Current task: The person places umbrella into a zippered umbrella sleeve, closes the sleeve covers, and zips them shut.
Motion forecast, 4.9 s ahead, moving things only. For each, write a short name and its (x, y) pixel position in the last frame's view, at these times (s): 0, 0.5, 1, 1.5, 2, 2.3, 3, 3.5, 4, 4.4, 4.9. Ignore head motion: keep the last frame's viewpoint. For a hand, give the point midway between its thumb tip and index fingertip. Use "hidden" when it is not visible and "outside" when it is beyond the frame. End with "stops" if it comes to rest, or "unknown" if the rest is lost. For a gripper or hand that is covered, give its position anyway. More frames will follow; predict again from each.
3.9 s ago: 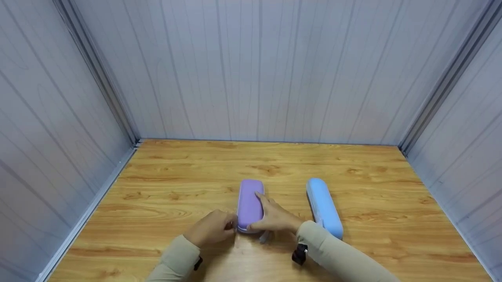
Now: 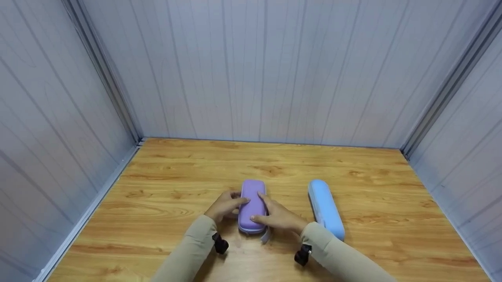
right hand: (253, 202) (253, 213) (252, 230) (249, 228) (244, 230) (242, 228) (241, 230) (248, 230) (248, 229) (249, 230) (253, 232)

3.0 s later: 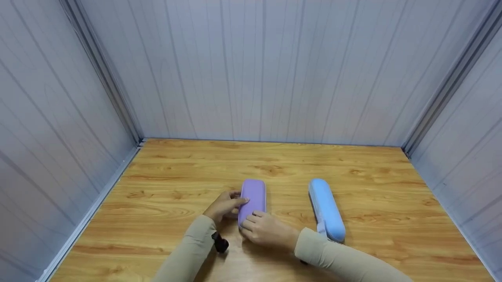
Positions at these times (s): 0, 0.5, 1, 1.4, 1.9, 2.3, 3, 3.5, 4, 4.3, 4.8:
right hand: (241, 230) (249, 230) (249, 229) (249, 229) (253, 232) (256, 231) (260, 232) (261, 234) (263, 230) (265, 229) (269, 225)

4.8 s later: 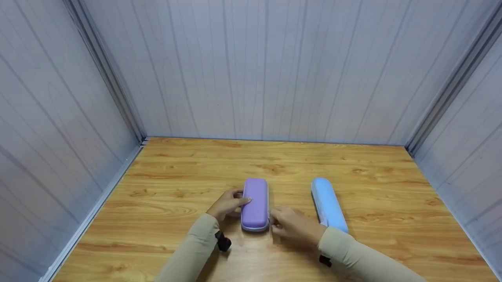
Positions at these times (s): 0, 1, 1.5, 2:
right hand: (272, 224) (270, 221) (276, 213) (296, 201)

